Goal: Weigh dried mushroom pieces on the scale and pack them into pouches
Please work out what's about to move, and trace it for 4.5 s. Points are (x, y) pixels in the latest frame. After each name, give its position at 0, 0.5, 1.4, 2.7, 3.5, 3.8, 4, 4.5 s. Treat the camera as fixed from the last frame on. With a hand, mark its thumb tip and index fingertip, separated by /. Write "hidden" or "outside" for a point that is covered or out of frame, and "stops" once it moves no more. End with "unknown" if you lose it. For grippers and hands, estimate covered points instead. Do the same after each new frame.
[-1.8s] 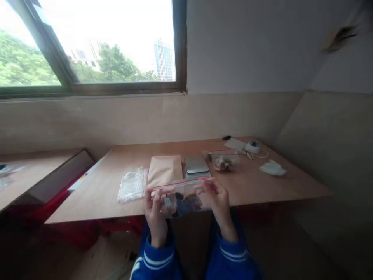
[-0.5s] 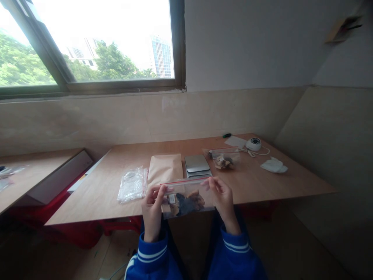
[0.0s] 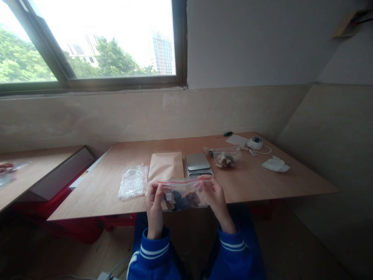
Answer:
left hand: (161, 185)/(165, 189) (169, 186)/(169, 189) (168, 188)/(166, 192) (165, 184)/(165, 186) (169, 185)/(170, 190) stops
right hand: (201, 180)/(198, 180) (200, 181)/(197, 183) (201, 184)/(201, 187) (198, 184)/(198, 185) (199, 185)/(200, 182) (197, 185)/(196, 183) (197, 185)/(196, 185) (198, 185)/(199, 189)

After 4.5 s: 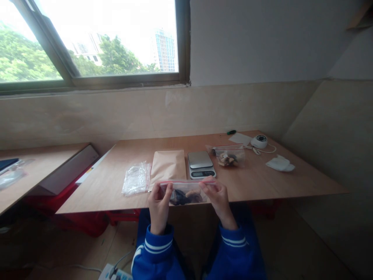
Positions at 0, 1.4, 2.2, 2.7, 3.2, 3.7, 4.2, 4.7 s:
left hand: (172, 184)/(170, 188) (176, 186)/(173, 187) (182, 191)/(180, 191) (180, 189)/(179, 190) (180, 189)/(181, 189) (184, 191)/(183, 193) (184, 189)/(182, 192) (186, 189)/(185, 190)
right hand: (200, 183)/(201, 186) (198, 183)/(199, 187) (196, 186)/(197, 185) (196, 186)/(197, 188) (194, 188)/(192, 186) (193, 189)/(192, 191) (191, 186)/(192, 191) (189, 186)/(187, 184)

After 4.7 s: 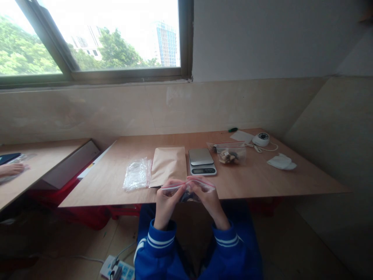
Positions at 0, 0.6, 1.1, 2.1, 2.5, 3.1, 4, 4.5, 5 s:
filled clear zip bag with red seal: (189, 192) (188, 193) (188, 193) (195, 193) (194, 190) (238, 165) (235, 160) stops
left hand: (187, 185)/(186, 186) (186, 185)/(187, 185) (186, 185)/(184, 186) (173, 179)/(181, 181) (172, 176)/(179, 175) (166, 184)/(165, 174) (164, 169)/(165, 165) (175, 183)/(174, 177) (174, 183)/(174, 178)
right hand: (190, 182)/(187, 180) (190, 183)/(190, 186) (189, 183)/(190, 187) (217, 174)/(204, 181) (211, 183)/(201, 181) (249, 160)/(263, 159) (174, 188)/(167, 185) (172, 181)/(167, 177) unknown

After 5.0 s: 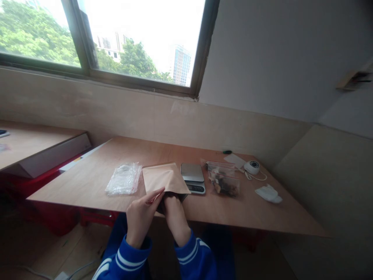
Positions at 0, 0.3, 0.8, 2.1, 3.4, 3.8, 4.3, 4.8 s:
brown dried mushroom pieces: hidden hidden (171, 175) (190, 171) (195, 171) stops
left hand: (161, 195)/(162, 189) (162, 186)/(162, 182) (161, 171)/(163, 170) (157, 185)/(156, 183) (162, 191)/(161, 189) (161, 192)/(159, 188) (165, 190)/(163, 187) (155, 183)/(153, 180)

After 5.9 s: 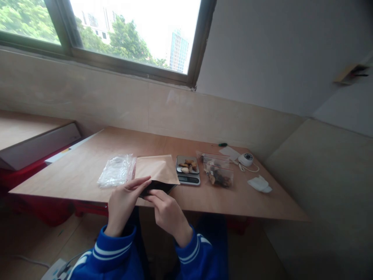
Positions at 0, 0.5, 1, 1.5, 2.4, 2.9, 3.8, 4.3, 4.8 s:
tan dried mushroom piece: hidden hidden hidden hidden hidden hidden (154, 191) (195, 162) (193, 162)
left hand: (150, 182)/(149, 179) (151, 186)/(149, 182) (146, 183)/(145, 180) (146, 184)/(144, 181) (147, 186)/(146, 183) (149, 187)/(148, 183) (148, 186)/(147, 183) (146, 186)/(145, 183) (143, 190)/(144, 186)
right hand: (157, 206)/(141, 201) (150, 185)/(142, 178) (159, 198)/(147, 193) (186, 159)/(183, 157) (149, 196)/(144, 196) (145, 183)/(145, 173) (159, 194)/(153, 191) (200, 164)/(197, 162) (196, 159)/(195, 160)

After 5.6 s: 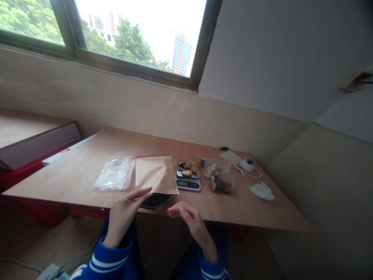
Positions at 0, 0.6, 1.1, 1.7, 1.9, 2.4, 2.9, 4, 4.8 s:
brown kraft paper pouch: (156, 177) (156, 176) (155, 177) (151, 177) (150, 178) (149, 177) (150, 170) stops
empty clear zip bag: hidden hidden hidden hidden hidden hidden hidden (174, 172) (165, 190)
left hand: (151, 194)/(150, 190) (152, 195)/(151, 192) (150, 195)/(149, 191) (142, 193)/(142, 189) (141, 194)/(140, 189) (141, 194)/(141, 190) (133, 181)/(138, 176) (167, 200)/(172, 196) (155, 190)/(156, 189)
right hand: (181, 206)/(170, 209) (156, 204)/(151, 193) (158, 205)/(153, 200) (199, 183)/(199, 179) (199, 179)/(198, 176) (203, 189)/(200, 183) (206, 196)/(202, 193) (175, 188)/(172, 183) (171, 194)/(176, 201)

